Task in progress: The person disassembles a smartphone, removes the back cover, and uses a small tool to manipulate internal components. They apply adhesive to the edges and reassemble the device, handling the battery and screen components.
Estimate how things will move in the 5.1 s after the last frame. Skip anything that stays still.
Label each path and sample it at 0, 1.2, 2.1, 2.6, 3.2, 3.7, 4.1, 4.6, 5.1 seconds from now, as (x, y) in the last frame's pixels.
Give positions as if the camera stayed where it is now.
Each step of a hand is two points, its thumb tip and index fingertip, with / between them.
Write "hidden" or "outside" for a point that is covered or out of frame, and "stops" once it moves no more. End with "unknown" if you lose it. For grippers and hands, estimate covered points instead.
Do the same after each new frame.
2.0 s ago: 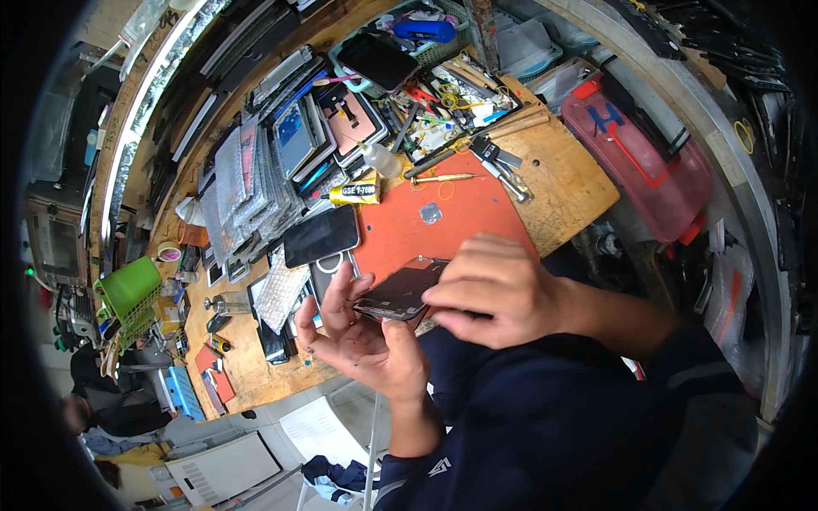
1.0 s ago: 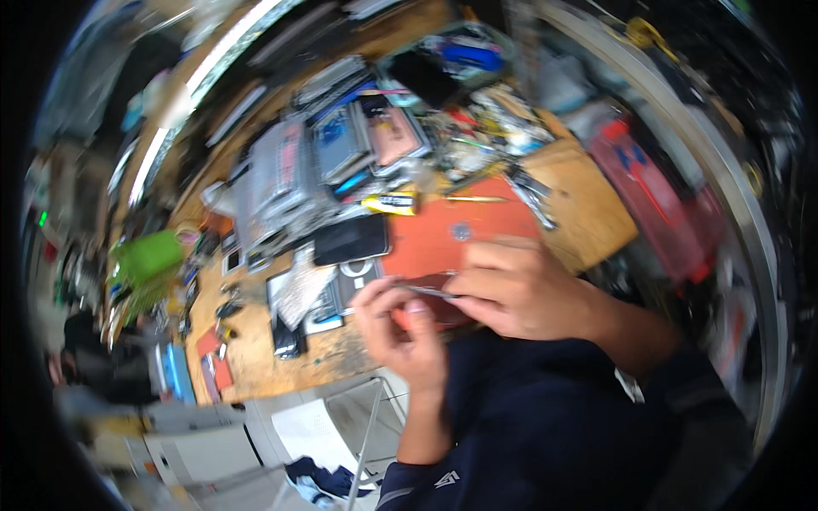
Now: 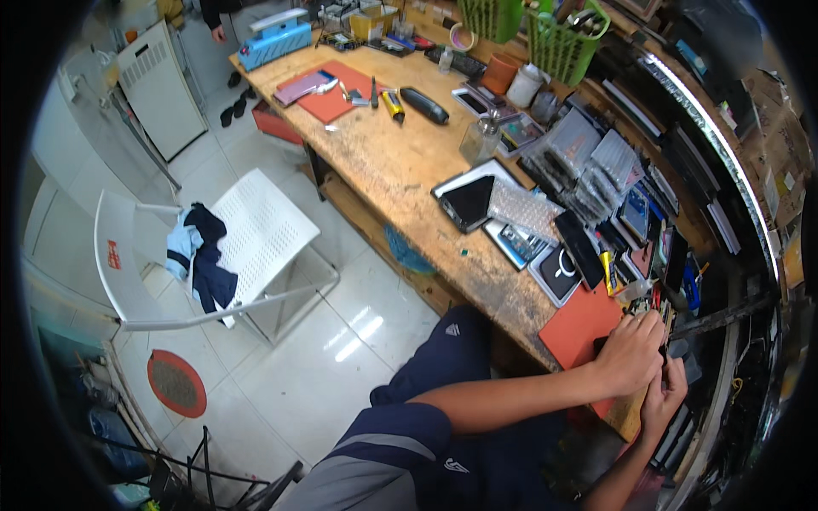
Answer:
black phone screen panel: (662, 356) (639, 321) (639, 320) (640, 320) (630, 335) (622, 340) (630, 345) hidden hidden
cracked glass screen protector: hidden (614, 348) (609, 355) (609, 359) (572, 353) (350, 317) hidden hidden hidden
left hand: (653, 354)/(655, 340) (613, 343)/(627, 316) (605, 350)/(626, 318) (605, 357)/(623, 321) (574, 348)/(555, 306) (339, 278)/(335, 282) (376, 196)/(372, 190) (378, 283)/(380, 269) (437, 300)/(437, 297)
right hand: (657, 367)/(661, 354) (641, 345)/(644, 341) (640, 341)/(643, 334) (639, 345)/(643, 337) (644, 338)/(640, 350) (645, 354)/(632, 358) (645, 358)/(639, 360) (758, 369)/(766, 359) (769, 340)/(772, 340)

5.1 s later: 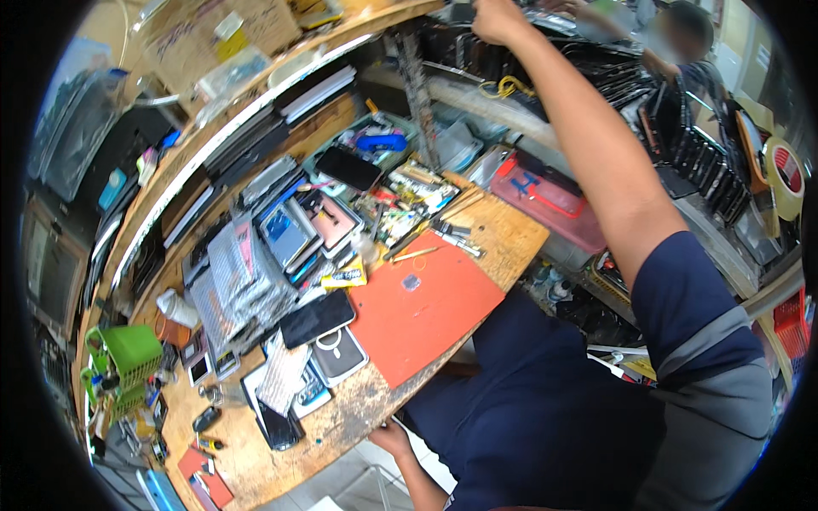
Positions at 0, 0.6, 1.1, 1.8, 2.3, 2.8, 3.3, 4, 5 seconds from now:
smartphone: (317, 318) (321, 318) (365, 303) (396, 301) (419, 298) (409, 313) (398, 328) (406, 318) (438, 304)
small clear plastic bottle: (366, 248) (366, 248) (336, 215) hidden hidden hidden hidden hidden hidden
gold precision screwdriver: (415, 254) (415, 254) (415, 254) (415, 254) (415, 254) (415, 254) (415, 254) (440, 246) (451, 233)
left hand: (382, 414)/(380, 412) (330, 340)/(312, 299) (389, 324)/(357, 284) (436, 321)/(408, 297) (433, 353)/(413, 343) (426, 337)/(382, 324) (417, 372)/(374, 352) (425, 345)/(377, 319) (440, 351)/(418, 310)
right hand: (471, 22)/(473, 15) (389, 263)/(379, 245) (332, 242)/(327, 219) (272, 360)/(268, 353) (447, 312)/(424, 277) (450, 291)/(449, 284) (445, 260)/(447, 255) (448, 262)/(441, 249) (482, 343)/(464, 291)

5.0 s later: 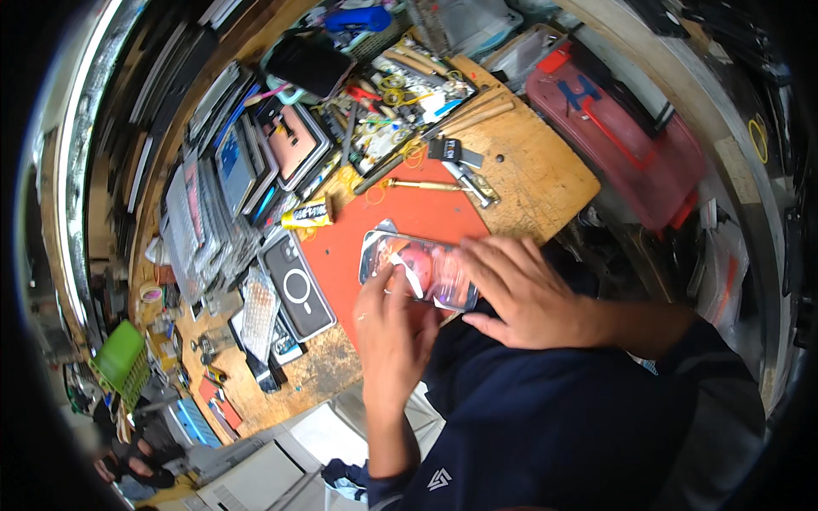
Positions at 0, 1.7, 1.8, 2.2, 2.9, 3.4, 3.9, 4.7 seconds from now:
smartphone: (419, 271) (387, 299) stops
black-handled flat pry blade: (451, 151) (451, 151) (451, 151) (429, 177) (390, 224) (382, 222) (384, 225) (381, 218)
left hand: (423, 315)/(395, 270) (408, 351)/(352, 314) (407, 353)/(352, 316) (405, 351)/(347, 313) (408, 348)/(344, 310) (410, 349)/(347, 312) (416, 351)/(358, 318) (409, 351)/(357, 316)
right hand: (473, 322)/(459, 257) (466, 285)/(460, 277) (460, 282)/(453, 272) (435, 202)/(426, 184) (412, 224)/(401, 214) (386, 225)/(385, 213) (388, 233)/(388, 219) (388, 221)/(399, 207)

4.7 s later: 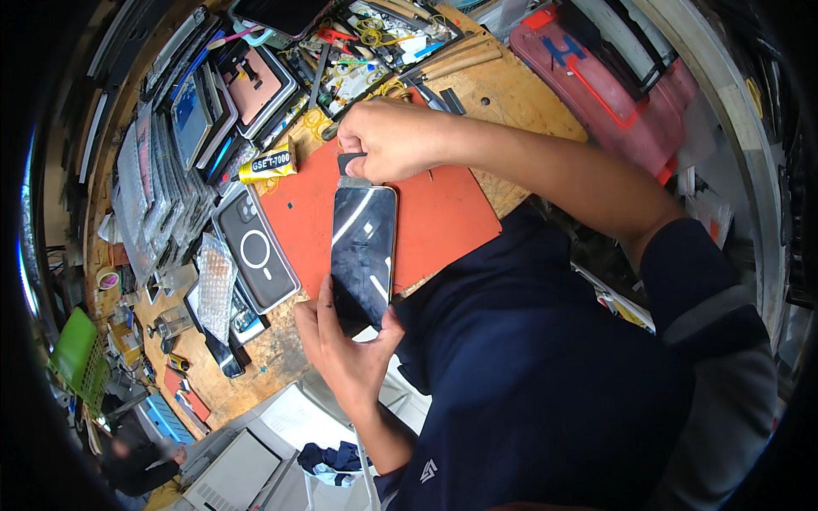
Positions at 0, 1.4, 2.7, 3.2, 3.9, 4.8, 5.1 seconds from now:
smartphone: (363, 255) (362, 256) (367, 256) (369, 256) (353, 272) (342, 164) (334, 164)
black-handled flat pry blade: (351, 167) (348, 170) (357, 174) (426, 80) stops
left hand: (385, 317)/(325, 278) (383, 313)/(327, 282) (386, 313)/(328, 281) (388, 313)/(329, 281) (370, 314)/(272, 283) (354, 177)/(267, 139) (326, 159)/(258, 130)
right hand: (359, 171)/(372, 155) (351, 174)/(373, 163) (379, 175)/(387, 169) (410, 199)/(379, 144) (422, 231)/(403, 213) (424, 186)/(413, 183) (416, 186)/(403, 183)

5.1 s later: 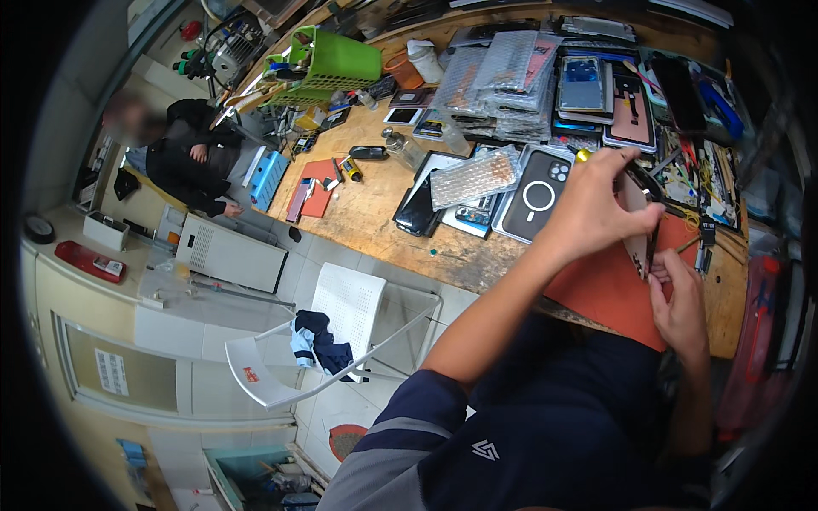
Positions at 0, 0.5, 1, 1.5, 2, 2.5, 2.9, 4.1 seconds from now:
smartphone: (642, 217) (592, 195) (584, 239) (572, 287) (583, 287) (582, 282) (585, 281) (573, 292)
left hand: (652, 213)/(628, 151) (591, 147)/(581, 137) (562, 193)/(561, 174) (546, 320)/(527, 236) (558, 329)/(519, 233) (539, 259)/(533, 217) (540, 259)/(533, 215) (554, 327)/(561, 268)
right hand: (654, 277)/(653, 267) (639, 258)/(641, 237) (648, 280)/(649, 257) (653, 257)/(647, 242) (645, 232)/(640, 225) (638, 253)/(639, 244) (716, 244)/(716, 242) (684, 269)/(679, 252)

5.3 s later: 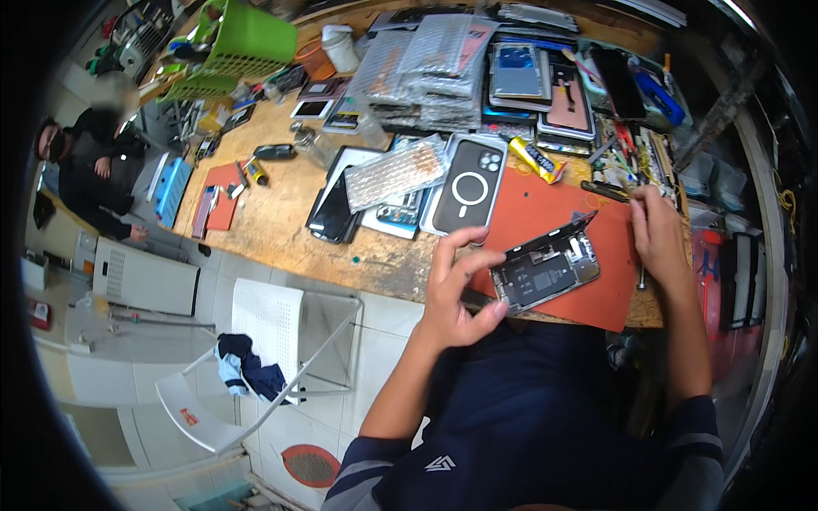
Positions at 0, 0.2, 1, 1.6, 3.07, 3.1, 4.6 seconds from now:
smartphone: (546, 268) (544, 264) (535, 270) (531, 268) (526, 271) (525, 270) (520, 260)
gold precision screwdriver: hidden hidden (597, 201) (599, 196) (640, 203) stops
dark phone case with white ring: (469, 187) (469, 187) (469, 187) (450, 165) (449, 181) stops
bubble wrap sleeve: (395, 175) (395, 175) (368, 173) (361, 173) (384, 174) stops
left hand: (508, 302)/(499, 253) (449, 216)/(427, 178) (427, 202)/(405, 182) (415, 163)/(403, 164) (497, 283)/(501, 271) (496, 283)/(501, 271) (475, 257)/(481, 233)
right hand: (632, 206)/(635, 202) (621, 203)/(618, 198) (601, 209)/(586, 213) (603, 207)/(590, 209) (612, 161)/(605, 139) (609, 157)/(601, 134) (623, 204)/(627, 193)

